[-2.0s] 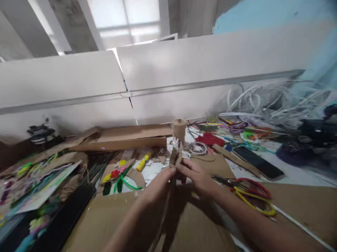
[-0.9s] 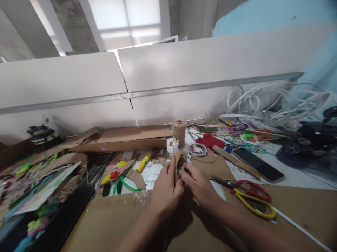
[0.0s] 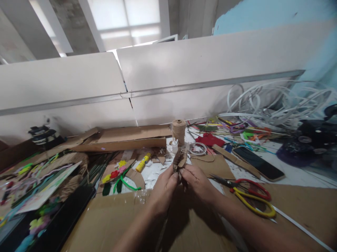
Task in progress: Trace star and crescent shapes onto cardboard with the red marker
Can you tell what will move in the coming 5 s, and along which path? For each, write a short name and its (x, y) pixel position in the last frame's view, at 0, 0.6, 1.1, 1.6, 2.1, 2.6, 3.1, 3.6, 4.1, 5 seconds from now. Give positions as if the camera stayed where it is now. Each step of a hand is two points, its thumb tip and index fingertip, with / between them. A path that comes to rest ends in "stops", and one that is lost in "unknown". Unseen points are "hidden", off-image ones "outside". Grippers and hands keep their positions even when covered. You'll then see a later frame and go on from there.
left hand: (178, 172)/(185, 164) (179, 169)/(176, 155) (177, 171)/(176, 157) (181, 176)/(175, 156) (183, 177)/(179, 157) (179, 171)/(186, 168) (177, 169)/(184, 170) (176, 169)/(173, 156) (175, 171)/(171, 156) (178, 172)/(179, 158)

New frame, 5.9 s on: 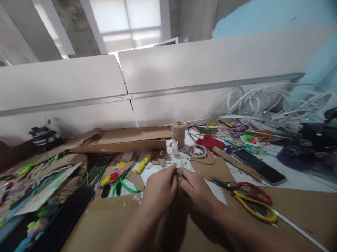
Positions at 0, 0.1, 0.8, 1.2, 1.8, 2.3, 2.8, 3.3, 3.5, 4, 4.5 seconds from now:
brown corrugated cardboard strip: (178, 181) (178, 180) (178, 187) (181, 181) (176, 185) (178, 178) (174, 178) (183, 175) (183, 173) (186, 170) (179, 171)
left hand: (174, 176)/(177, 166) (174, 176)/(177, 167) (171, 176)/(172, 184) (174, 173)/(177, 180) (171, 170)/(174, 176) (174, 176)/(178, 180) (166, 168)/(174, 166) (178, 168)/(179, 157) (178, 170)/(173, 155) (178, 172)/(179, 158) (173, 167)/(173, 181)
right hand: (176, 177)/(176, 184) (176, 177)/(176, 184) (178, 176)/(176, 182) (180, 170)/(180, 182) (180, 170)/(180, 180) (175, 173)/(177, 180) (181, 169)/(179, 176) (181, 175)/(182, 186) (181, 174)/(174, 178) (185, 171)/(173, 172) unknown

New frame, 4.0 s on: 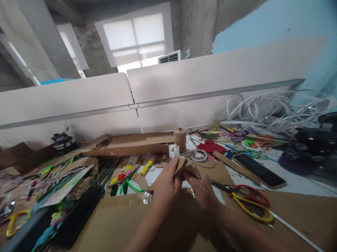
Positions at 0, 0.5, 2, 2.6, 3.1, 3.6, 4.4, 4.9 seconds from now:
brown corrugated cardboard strip: (184, 170) (179, 171) (179, 176) (174, 179) (178, 180) (181, 181) (183, 184) (182, 184)
left hand: (177, 172)/(179, 160) (173, 168)/(173, 180) (176, 180)/(178, 165) (171, 170)/(177, 176) (174, 173)/(182, 175) (176, 173)/(184, 176) (180, 174)/(185, 179) (177, 172)/(183, 178)

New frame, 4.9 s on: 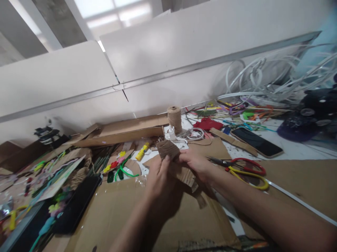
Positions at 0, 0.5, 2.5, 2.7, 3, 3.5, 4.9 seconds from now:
brown corrugated cardboard strip: (176, 165) (179, 167) (179, 160) (178, 159) (175, 163) (181, 165) (179, 164)
left hand: (170, 154)/(177, 159) (175, 155)/(182, 159) (179, 163)/(187, 153) (178, 161)/(187, 158) (169, 153)/(178, 153) (176, 159)/(182, 157) (175, 160)/(184, 154)

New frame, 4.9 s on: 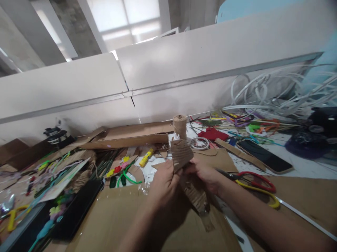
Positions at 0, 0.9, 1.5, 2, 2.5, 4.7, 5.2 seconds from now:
left hand: (182, 169)/(191, 163) (178, 162)/(186, 164) (184, 169)/(191, 167) (173, 160)/(182, 164) (185, 170)/(194, 172) (189, 172)/(201, 176) (183, 167)/(194, 171)

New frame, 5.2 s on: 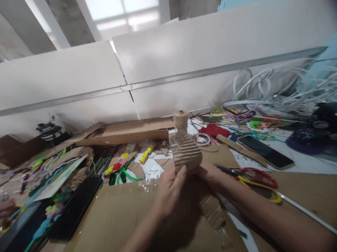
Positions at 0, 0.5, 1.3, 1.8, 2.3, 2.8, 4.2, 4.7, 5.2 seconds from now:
brown corrugated cardboard strip: (191, 174) (191, 175) (189, 175) (183, 177) (186, 179) (185, 179) (184, 184) (188, 184) (183, 184)
left hand: (188, 164)/(197, 168) (190, 174)/(194, 161) (188, 167)/(192, 165) (175, 156)/(182, 153) (179, 161)/(184, 155) (177, 156)/(186, 158) (178, 153)/(187, 157) (181, 156)/(190, 159) (160, 147)/(170, 145)
right hand: (181, 172)/(177, 166) (182, 172)/(178, 164) (185, 173)/(179, 169) (181, 174)/(175, 170) (181, 178)/(176, 171) (182, 178)/(178, 173) (178, 179)/(173, 175) (180, 180)/(172, 172) (177, 181)/(170, 176)

